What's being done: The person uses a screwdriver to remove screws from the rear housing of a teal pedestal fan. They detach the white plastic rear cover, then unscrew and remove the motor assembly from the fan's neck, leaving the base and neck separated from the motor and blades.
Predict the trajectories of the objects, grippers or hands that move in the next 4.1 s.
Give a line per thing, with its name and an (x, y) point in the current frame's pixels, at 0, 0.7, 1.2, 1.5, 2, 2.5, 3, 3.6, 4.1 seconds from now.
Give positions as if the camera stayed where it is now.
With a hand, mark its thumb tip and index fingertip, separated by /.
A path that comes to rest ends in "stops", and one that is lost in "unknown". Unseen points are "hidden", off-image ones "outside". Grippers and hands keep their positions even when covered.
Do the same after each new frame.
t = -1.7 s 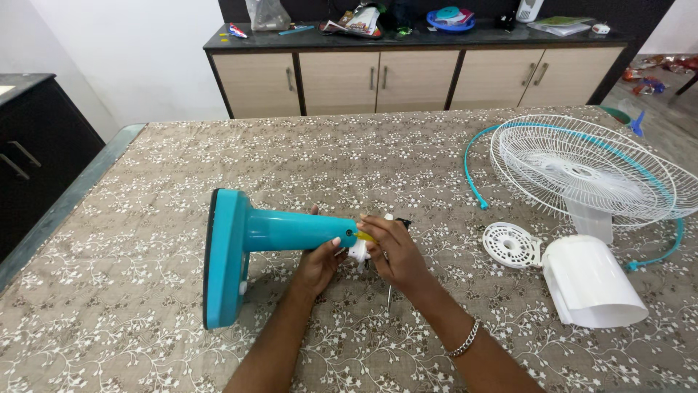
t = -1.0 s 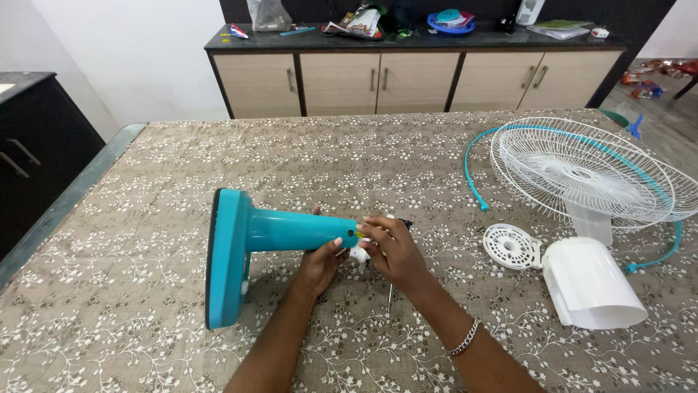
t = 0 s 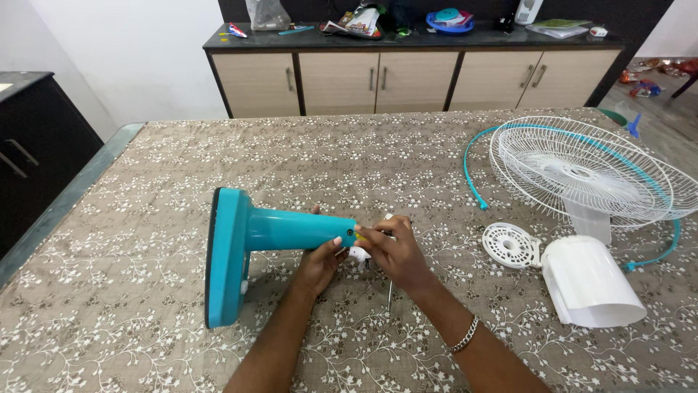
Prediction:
left hand: (337, 240)/(317, 209) (336, 241)/(316, 210) (336, 240)/(317, 209) (337, 240)/(317, 210) (337, 241)/(316, 211) (337, 241)/(317, 210) (336, 242)/(315, 211) (340, 241)/(338, 231) (340, 239)/(338, 228)
right hand: (359, 248)/(358, 225) (364, 244)/(360, 219) (370, 240)/(367, 213) (365, 241)/(364, 216) (363, 243)/(362, 216) (364, 243)/(366, 224) (364, 242)/(361, 223) (357, 246)/(358, 217) (370, 245)/(368, 231)

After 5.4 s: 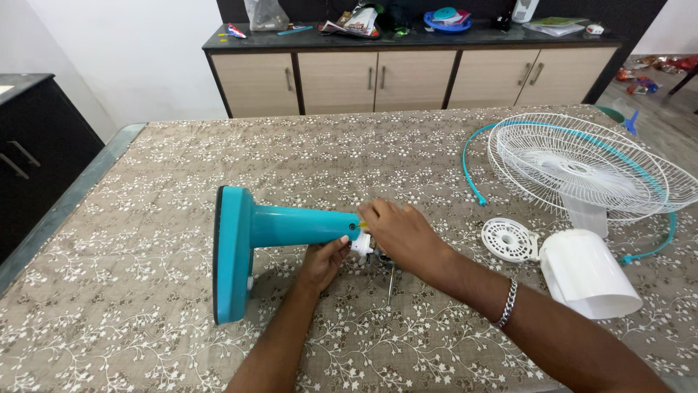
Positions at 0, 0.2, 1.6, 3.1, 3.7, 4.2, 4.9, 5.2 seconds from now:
yellow-handled screwdriver: (363, 225) (364, 225) (374, 229) (371, 237) (370, 236) (367, 228) (356, 232) (350, 234)
left hand: (343, 239)/(335, 218) (342, 240)/(334, 217) (336, 227)/(336, 226) (338, 231)/(337, 230) (341, 233)/(331, 228) (340, 232)/(336, 231) (341, 234)/(340, 231) (340, 234)/(342, 230)
right hand: (371, 232)/(371, 215) (368, 228)/(379, 220) (373, 235)/(372, 230) (362, 239)/(372, 237) (362, 240)/(373, 238) (365, 234)/(364, 223) (351, 236)/(353, 222) (352, 237)/(352, 222)

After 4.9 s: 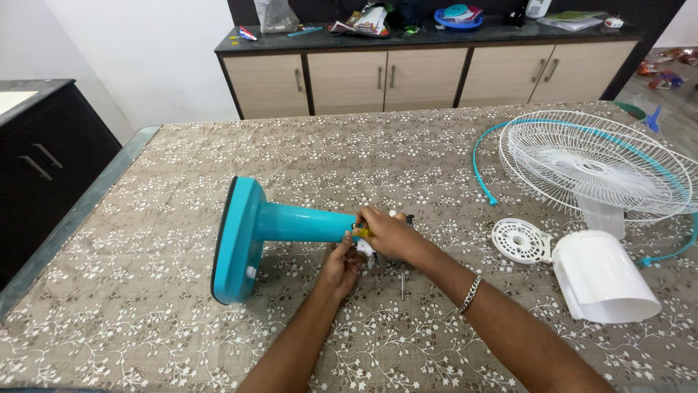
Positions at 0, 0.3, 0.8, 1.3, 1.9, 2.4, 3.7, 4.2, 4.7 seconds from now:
yellow-handled screwdriver: (363, 233) (357, 234) (357, 229) (368, 220) (388, 231) (390, 237) (396, 223) (389, 226) (386, 231)
left hand: (349, 235)/(347, 232) (347, 234)/(349, 230) (346, 233)/(347, 232) (350, 232)/(350, 234) (357, 271)/(356, 253) (342, 253)/(329, 239) (363, 227)/(363, 216) (361, 230)/(360, 222) (359, 231)/(359, 224)
right hand: (358, 236)/(361, 222) (360, 237)/(359, 222) (353, 229)/(354, 217) (363, 219)/(361, 209) (371, 228)/(372, 223) (367, 233)/(362, 231) (377, 226)/(375, 222) (375, 230)/(374, 225) (375, 234)/(373, 228)

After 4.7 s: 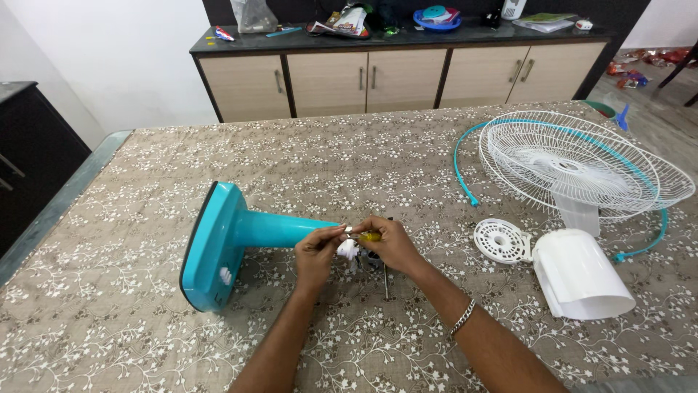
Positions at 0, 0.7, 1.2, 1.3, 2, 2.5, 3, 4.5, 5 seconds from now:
yellow-handled screwdriver: (370, 236) (373, 234) (371, 237) (370, 238) (371, 240) (372, 241) (375, 238) (376, 246) (407, 229)
small metal screw: (350, 231) (351, 229) (349, 233) (351, 234) (350, 237) (350, 239) (353, 235) (355, 234) (385, 221)
left hand: (342, 237)/(343, 230) (341, 238)/(326, 207) (340, 235)/(320, 206) (344, 236)/(322, 205) (339, 232)/(321, 205) (342, 241)/(319, 207) (345, 249)/(323, 206) (350, 242)/(350, 232) (338, 232)/(328, 217)
right hand: (359, 240)/(356, 234) (360, 235)/(370, 229) (358, 239)/(373, 234) (358, 240)/(373, 233) (358, 242)/(375, 235) (358, 243)/(376, 234) (360, 242)/(377, 233) (363, 245)/(355, 239) (388, 227)/(381, 226)

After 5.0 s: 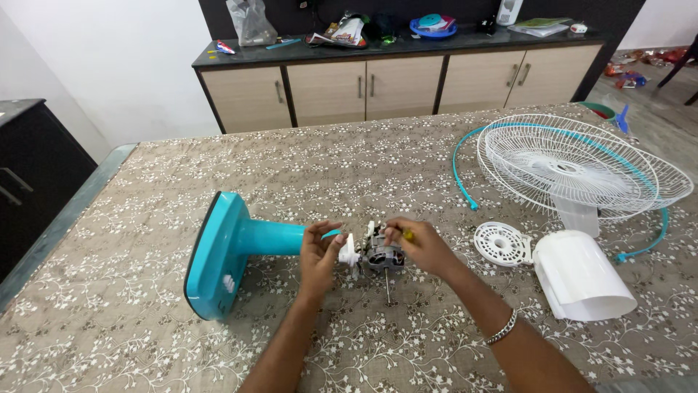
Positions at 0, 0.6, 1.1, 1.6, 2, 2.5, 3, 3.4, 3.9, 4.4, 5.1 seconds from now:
teal fan base with neck: (245, 239) (245, 239) (246, 240) (246, 246) (252, 245) (258, 222) (261, 210) (268, 202) (260, 224) (270, 233) (275, 247)
yellow-handled screwdriver: (407, 235) (462, 210) (431, 212) (394, 237) (402, 242) (408, 231) (422, 242) (445, 243) (435, 247) (440, 247) (451, 249)
fan motor assembly: (382, 253) (382, 253) (382, 253) (381, 257) (384, 257) (395, 216) (404, 221) (426, 230) (420, 236) (420, 239) (420, 245)
small metal screw: (384, 227) (430, 222) (465, 218) stops
white plastic wing knob: hidden hidden hidden hidden hidden (336, 192) (340, 191) (344, 199) (340, 213) (343, 214) (347, 226)
left hand: (338, 239)/(328, 224) (344, 268)/(345, 274) (310, 237)/(322, 240) (318, 244)/(320, 232) (318, 234)/(316, 230) (309, 202)/(312, 210) (316, 198)/(323, 203) (319, 205)/(329, 201) (323, 228)/(316, 219) (330, 232)/(326, 225) (360, 252)/(343, 253)
right hand: (388, 233)/(381, 232) (473, 217)/(471, 210) (418, 216)/(419, 209) (381, 245)/(392, 217) (386, 246)/(394, 219) (394, 229)/(413, 192) (408, 239)/(431, 207) (430, 234)/(464, 212) (421, 240)/(453, 213) (423, 241)/(437, 220) (427, 248)/(436, 223)

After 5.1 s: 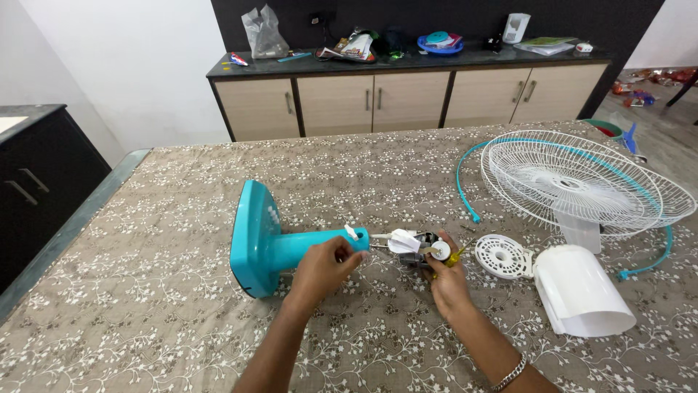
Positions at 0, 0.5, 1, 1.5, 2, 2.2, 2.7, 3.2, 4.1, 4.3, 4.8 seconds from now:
yellow-handled screwdriver: (454, 258) (449, 263) (467, 256) (369, 239) (373, 237) (371, 238) (384, 230) (388, 247) (386, 239) (381, 236) (387, 239)
white plastic wing knob: (351, 231) (355, 232) (357, 237) (365, 235) (363, 236) (363, 235) (366, 244) stops
left hand: (363, 257)/(347, 258) (361, 247)/(347, 226) (365, 252)/(356, 228) (370, 254)/(357, 219) (372, 265)/(357, 236) (371, 263)/(356, 236) (368, 265)/(356, 246) (355, 272)/(347, 236) (356, 272)/(347, 238) (358, 273)/(348, 234) (362, 264)/(373, 229)
right hand: (430, 257)/(439, 232) (431, 266)/(450, 228) (453, 254)/(446, 236) (363, 251)/(368, 237) (367, 249)/(369, 232) (367, 250)/(368, 233) (370, 232)/(379, 224) (386, 260)/(385, 246) (384, 252)/(382, 238) (383, 246)/(355, 204) (379, 249)/(376, 234)

